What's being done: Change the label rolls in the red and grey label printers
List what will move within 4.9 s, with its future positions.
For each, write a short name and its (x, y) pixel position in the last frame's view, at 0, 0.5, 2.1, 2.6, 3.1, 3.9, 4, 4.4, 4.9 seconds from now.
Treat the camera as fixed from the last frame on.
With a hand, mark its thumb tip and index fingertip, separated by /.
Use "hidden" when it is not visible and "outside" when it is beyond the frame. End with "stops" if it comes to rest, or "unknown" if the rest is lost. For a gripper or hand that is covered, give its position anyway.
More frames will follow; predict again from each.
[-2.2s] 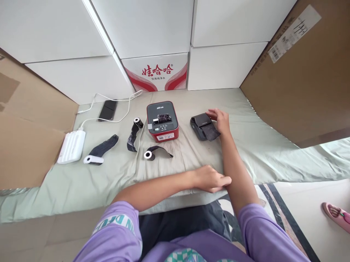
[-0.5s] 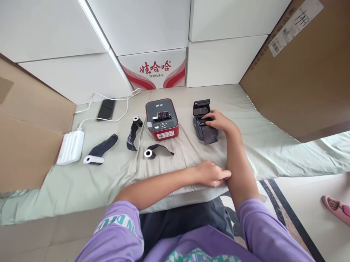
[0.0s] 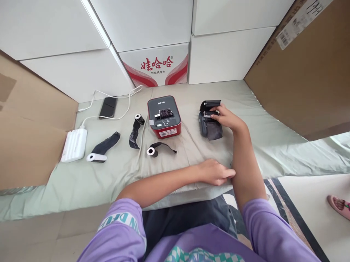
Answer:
grey label printer: (209, 121) (209, 121) (209, 121) (209, 121) (209, 121) (209, 121) (209, 121) (207, 124) (203, 126)
label roll with wide black tail: (209, 115) (213, 111) hidden (121, 156) stops
white label roll with dark tail: (97, 157) (97, 157) (97, 157) (82, 158) (198, 102) (209, 117) (208, 118) (208, 118) hidden
right hand: (210, 117)/(208, 113) (218, 110)/(218, 109) (121, 158)/(116, 162) (86, 156)/(80, 157) (204, 104)/(208, 97) (212, 115)/(213, 110) (214, 110)/(217, 105) (208, 109)/(209, 103) (209, 115)/(202, 109)

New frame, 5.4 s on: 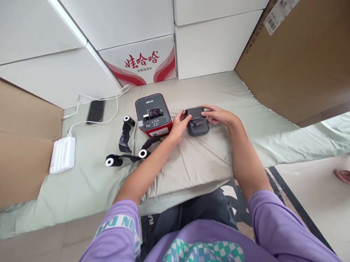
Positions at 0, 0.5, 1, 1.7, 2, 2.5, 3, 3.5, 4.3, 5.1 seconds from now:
grey label printer: (197, 122) (197, 121) (198, 114) (208, 109) stops
label roll with wide black tail: (111, 161) (111, 161) (111, 161) (111, 161) (111, 161) (72, 163) (56, 157) stops
black label roll with curved tail: (144, 154) (144, 154) (144, 154) (144, 154) (144, 154) (144, 154) (144, 154) (95, 152) (95, 155) (95, 155)
left hand: (190, 115)/(186, 108) (189, 116)/(187, 110) (190, 119)/(190, 110) (132, 107)/(129, 112) (128, 148)/(125, 137) (89, 155)/(85, 152) (139, 154)/(132, 146) (103, 148)/(92, 152) (141, 119)/(136, 110) (138, 112)/(142, 110)
right hand: (199, 115)/(196, 109) (202, 117)/(199, 109) (190, 126)/(209, 103) (189, 113)/(193, 98) (178, 116)/(178, 111) (183, 112)/(182, 109) (183, 112)/(183, 109) (182, 112)/(182, 109) (177, 113)/(176, 111) (176, 114)/(175, 113)

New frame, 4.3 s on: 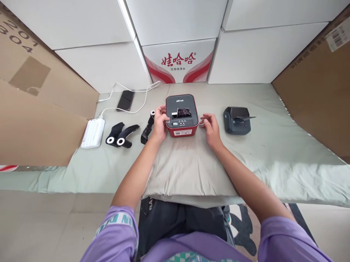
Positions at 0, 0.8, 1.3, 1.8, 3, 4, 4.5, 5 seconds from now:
black label roll with crinkled tail: (152, 116) (152, 116) hidden hidden (152, 110) (184, 111) (185, 111) (184, 118)
thin black roll with hollow core: (184, 112) (184, 112) (182, 112) (145, 109) (130, 155) stops
left hand: (169, 117)/(165, 108) (168, 110)/(171, 109) (172, 114)/(178, 112) (147, 112)/(143, 100) (155, 112)/(154, 106) (179, 110)/(180, 105) (178, 110)/(179, 107) unknown

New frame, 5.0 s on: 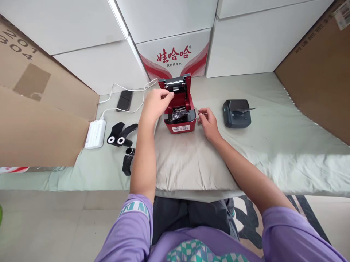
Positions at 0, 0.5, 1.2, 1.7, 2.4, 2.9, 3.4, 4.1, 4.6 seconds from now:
right hand: (198, 113)/(199, 113) (198, 113)/(199, 113) (198, 111)/(198, 109) (185, 75)/(185, 78) (187, 83)/(184, 88) (185, 93)/(182, 89) (188, 101)/(184, 88) (188, 107)/(182, 96) (188, 107)/(183, 96)

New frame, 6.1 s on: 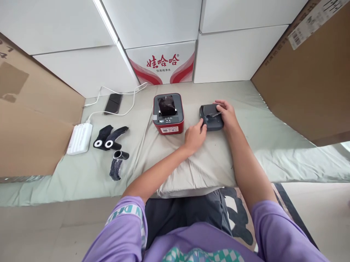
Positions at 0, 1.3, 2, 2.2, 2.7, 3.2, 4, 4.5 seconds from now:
right hand: (215, 106)/(216, 102) (216, 105)/(213, 105) (214, 105)/(210, 108) (214, 104)/(210, 106) (215, 104)/(212, 104) (216, 107)/(213, 104) (222, 121)/(214, 103) (218, 103)/(220, 105)

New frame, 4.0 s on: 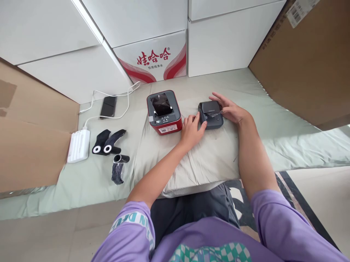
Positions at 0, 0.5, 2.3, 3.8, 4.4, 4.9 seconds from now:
white label roll with dark tail: hidden (209, 108) (123, 133) (127, 139) stops
black label roll with curved tail: (109, 148) (109, 148) (109, 148) (195, 80) (226, 98) (217, 99)
right hand: (220, 114)/(211, 95) (215, 96)/(217, 98) (129, 131)/(115, 135) (203, 78)/(199, 79) (215, 103)/(219, 93) (213, 104)/(214, 92)

